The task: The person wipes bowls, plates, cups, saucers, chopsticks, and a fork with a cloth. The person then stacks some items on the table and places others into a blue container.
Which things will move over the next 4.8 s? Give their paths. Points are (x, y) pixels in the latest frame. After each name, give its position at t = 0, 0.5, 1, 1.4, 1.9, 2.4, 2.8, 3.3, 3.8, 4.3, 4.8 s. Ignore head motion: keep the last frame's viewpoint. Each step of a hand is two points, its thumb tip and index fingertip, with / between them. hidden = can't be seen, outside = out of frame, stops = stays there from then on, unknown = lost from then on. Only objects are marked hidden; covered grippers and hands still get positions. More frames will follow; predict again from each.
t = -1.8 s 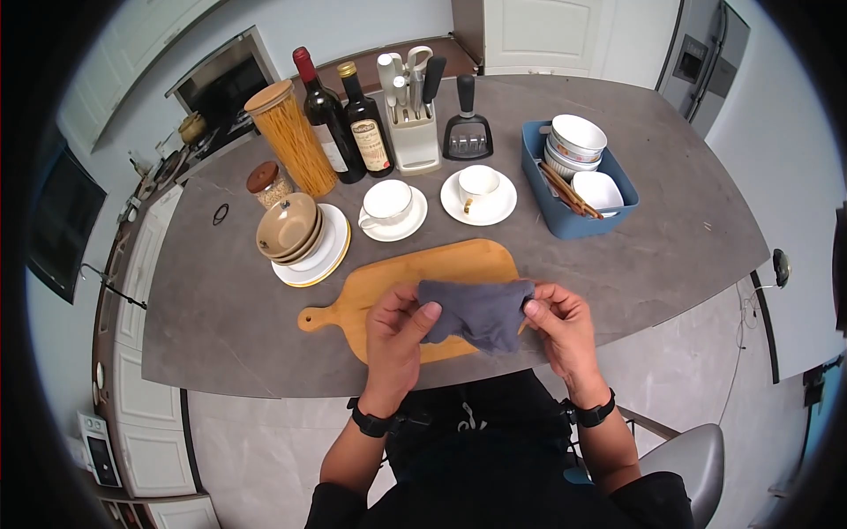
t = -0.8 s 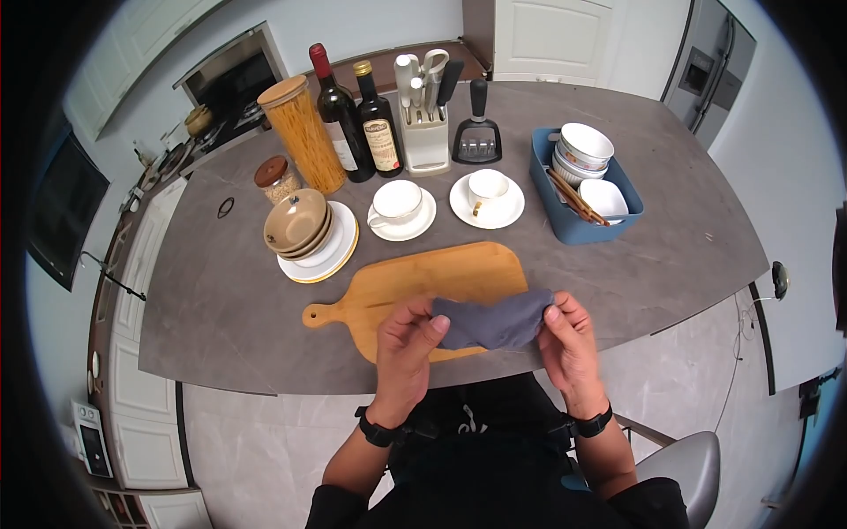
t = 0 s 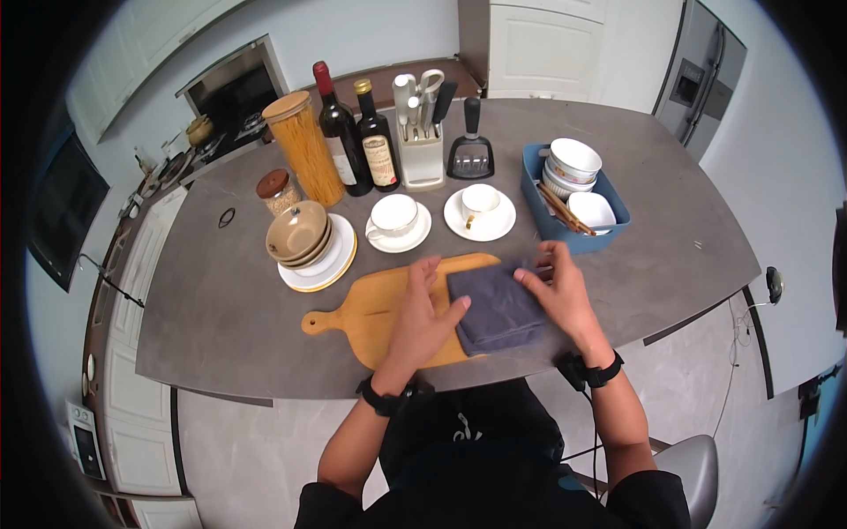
gray cloth: (495, 307) (487, 296) (487, 296) (487, 296) (491, 310) (434, 354) (462, 372) (451, 395) (469, 377) (459, 381) (471, 361)
white bowl with gray floral pattern: (574, 157) (569, 155) (565, 132) (419, 309) (384, 340) (415, 342) (423, 353) (471, 407) (439, 361) (436, 358) (441, 369)
left hand: (465, 296)/(444, 267) (467, 336)/(460, 303) (443, 334)/(433, 302) (402, 318)/(423, 297) (327, 341)/(375, 312) (410, 346)/(420, 320) (430, 366)/(421, 315) (445, 377)/(461, 354) (463, 389)/(431, 324) (468, 402)/(408, 330) (426, 353)/(429, 336)
right hand: (524, 271)/(544, 256) (581, 169)/(585, 162) (580, 149)/(578, 145) (452, 353)/(450, 333) (508, 290)/(520, 274) (460, 380)/(428, 359) (489, 344)/(464, 326) (462, 385)/(439, 344) (466, 351)/(464, 359) (466, 348)/(445, 354) (470, 355)/(479, 344)

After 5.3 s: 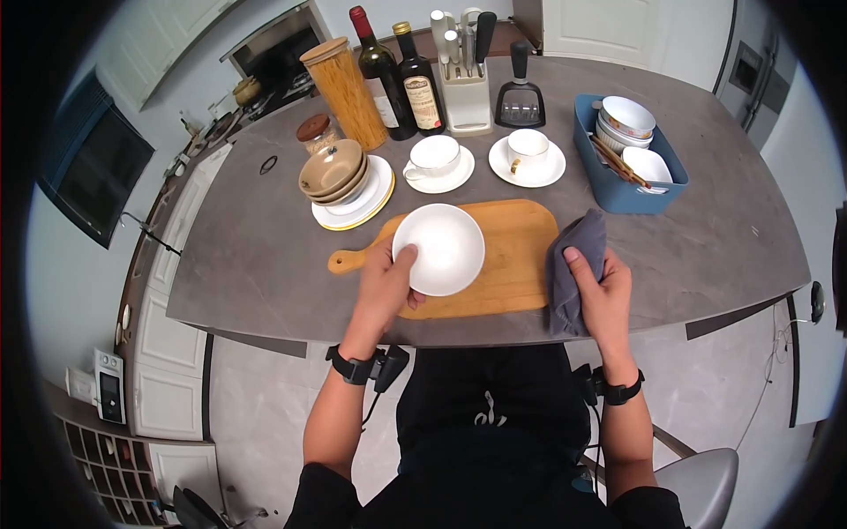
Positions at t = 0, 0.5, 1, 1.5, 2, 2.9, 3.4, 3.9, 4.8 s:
gray cloth: (573, 271) (581, 268) (583, 267) (537, 291) (560, 283) (583, 274) (587, 274) (609, 259) (475, 372)
white bowl with gray floral pattern: (438, 249) (463, 227) (464, 236) stops
white bowl with orange pattern: (626, 116) (626, 116) (626, 116) (626, 116) (626, 116) (634, 117) (633, 104) (499, 216) (442, 300)
left hand: (413, 245)/(426, 245) (441, 227)/(446, 221) (424, 218)/(414, 199) (516, 260)/(516, 245) (529, 267)/(538, 243) (621, 119)/(626, 114) (635, 104)/(630, 100) (489, 256)/(485, 207) (424, 374)/(408, 341)
right hand: (570, 251)/(570, 254) (583, 249)/(579, 252) (605, 243)/(581, 240) (602, 338)/(544, 243) (594, 288)/(582, 248) (620, 264)/(598, 255) (613, 261)/(594, 266) (618, 299)/(600, 261) (503, 323)/(473, 286)

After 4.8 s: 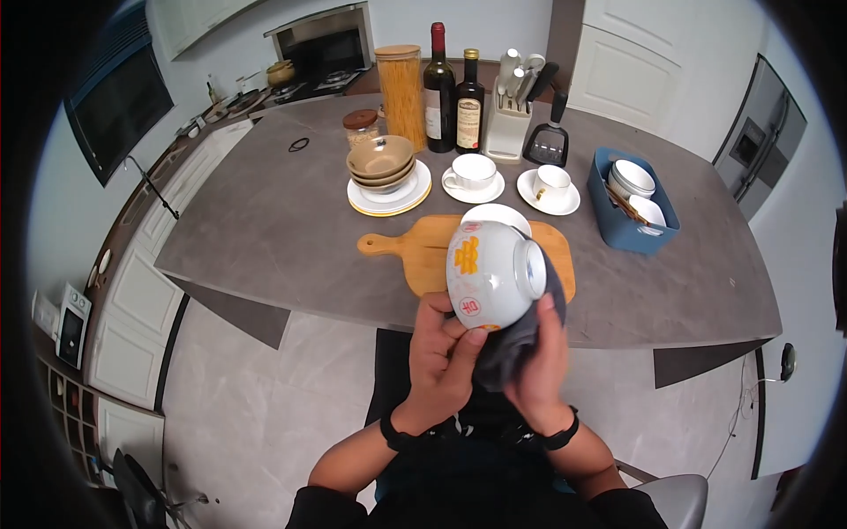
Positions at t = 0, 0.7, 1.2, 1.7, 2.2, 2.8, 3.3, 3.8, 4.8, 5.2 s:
gray cloth: (519, 337) (509, 387) (510, 340) (520, 356) (508, 313) (582, 295) (584, 297) (595, 302) (601, 318) (622, 300)
white bowl with orange pattern: (494, 275) (491, 317) (499, 332) (494, 316) (521, 364) (494, 210) (494, 225) stops
left hand: (480, 331)/(470, 299) (515, 350)/(467, 260) (449, 287)/(487, 290) (519, 360)/(486, 270) (526, 345)/(520, 316) (469, 197)/(475, 200) (479, 215)/(482, 213) (580, 281)/(562, 282) (582, 291)/(577, 272) (630, 243)/(630, 226)
right hand: (549, 295)/(519, 269) (515, 324)/(495, 320) (514, 344)/(492, 311) (506, 334)/(496, 316) (530, 333)/(501, 291) (613, 261)/(592, 261) (619, 272)/(599, 265) (636, 294)/(602, 275) (660, 313)/(632, 277) (657, 297)/(625, 272)

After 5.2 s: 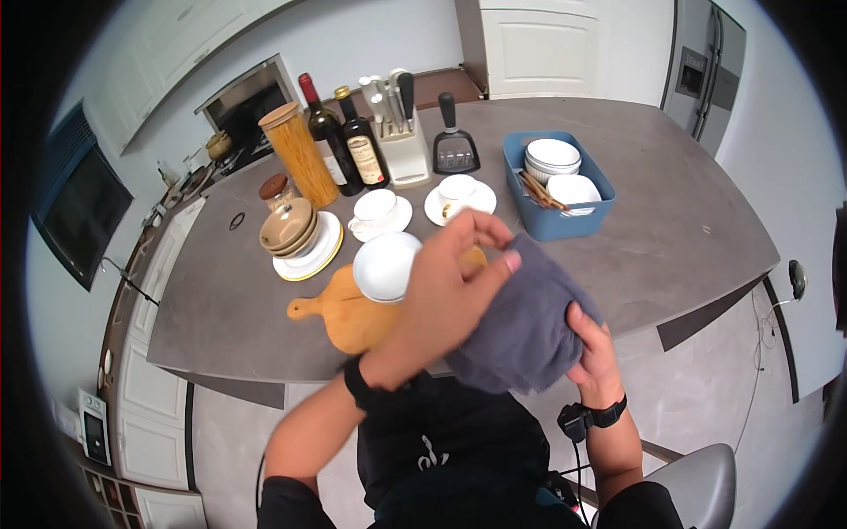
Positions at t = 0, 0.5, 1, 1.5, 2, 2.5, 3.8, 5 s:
gray cloth: (523, 321) (560, 286) (556, 285) (553, 288) (396, 378) (420, 388) (420, 354) (464, 342)
blue-rimmed white bowl with blue pattern: (552, 155) (560, 153) (558, 147) (465, 228) (408, 382) (381, 333) (406, 399) (395, 372)
left hand: (508, 257)/(503, 236) (541, 151)/(544, 147) (546, 146)/(547, 141) (457, 265)/(453, 223) (397, 405)/(404, 374) (371, 387)/(361, 351) (363, 396)/(412, 357) (390, 393)/(372, 325)
right hand: (573, 305)/(537, 280) (587, 273)/(569, 267) (582, 269)/(564, 267) (576, 309)/(560, 276) (382, 374)/(366, 339) (434, 367)/(422, 325) (437, 413)/(398, 393) (462, 348)/(458, 317)

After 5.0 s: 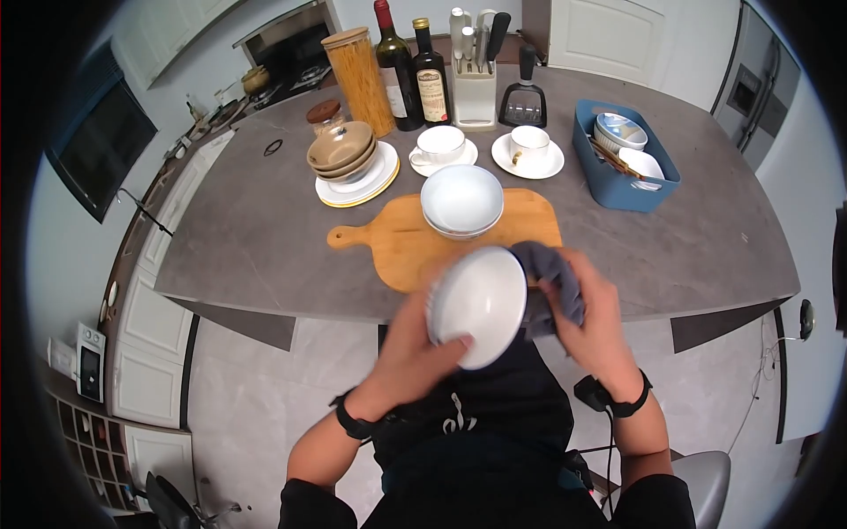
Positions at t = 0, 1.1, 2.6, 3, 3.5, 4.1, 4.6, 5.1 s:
gray cloth: (547, 284) (605, 253) (608, 255) (609, 249) (615, 253) (519, 301) (535, 328) (520, 344)
blue-rimmed white bowl with blue pattern: (476, 307) (460, 196) stops
white bowl with blue and beige interior: (621, 130) (621, 130) (621, 130) (629, 132) (628, 97) (538, 258) (488, 276) (492, 257)
left hand: (464, 332)/(453, 252) (443, 185)/(445, 187) (573, 131)/(559, 122) (615, 135)/(622, 134) (627, 108)/(619, 96) (515, 307)/(533, 269) (450, 337)/(474, 291) (491, 340)/(506, 304)
right hand: (542, 292)/(545, 257) (605, 239)/(601, 228) (605, 246)/(606, 230) (608, 245)/(611, 230) (626, 237)/(622, 221) (500, 332)/(508, 251) (560, 225)/(496, 213) (527, 298)/(512, 278)

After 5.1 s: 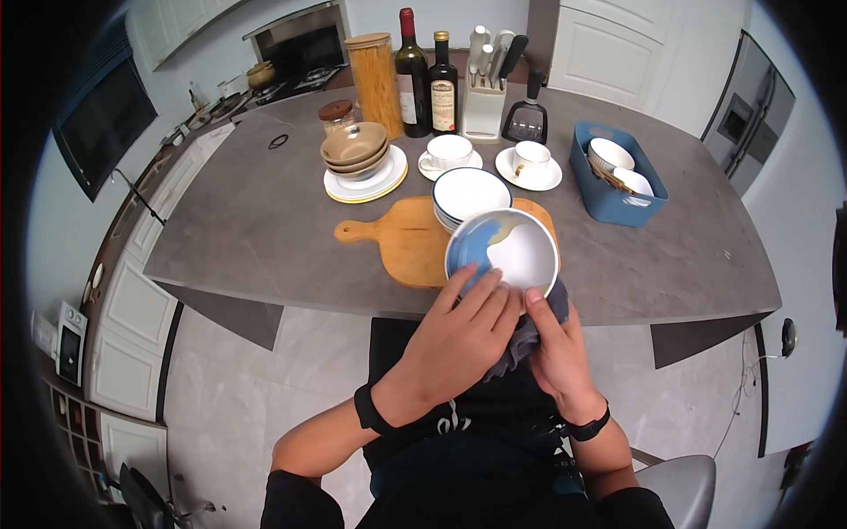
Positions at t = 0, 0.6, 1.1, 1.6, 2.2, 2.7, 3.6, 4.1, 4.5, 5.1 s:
gray cloth: (527, 333) (589, 311) (522, 337) (507, 319) (569, 276) (578, 277) (581, 273) (586, 278) (642, 258) (510, 277)
white bowl with blue and beige interior: (502, 254) (487, 295) (506, 330) (510, 345) (470, 166) (475, 189) stops
white ribbed bowl: (610, 156) (610, 156) (610, 156) (610, 156) (610, 156) (610, 156) (618, 158) (630, 70) (552, 204) (511, 327)
left hand: (501, 328)/(516, 294) (462, 287)/(478, 242) (537, 368)/(521, 271) (518, 348)/(508, 282) (435, 147)/(444, 154) (449, 173)/(455, 176) (600, 161)/(602, 163) (627, 95)/(614, 88) (554, 245)/(558, 218) (494, 360)/(518, 339)
right hand: (536, 290)/(519, 273) (614, 301)/(591, 282) (521, 351)/(510, 332) (517, 321)/(507, 277) (582, 249)/(585, 240) (593, 246)/(590, 242) (588, 255)/(588, 249) (603, 257)/(599, 241) (654, 237)/(649, 224) (515, 272)/(487, 239)

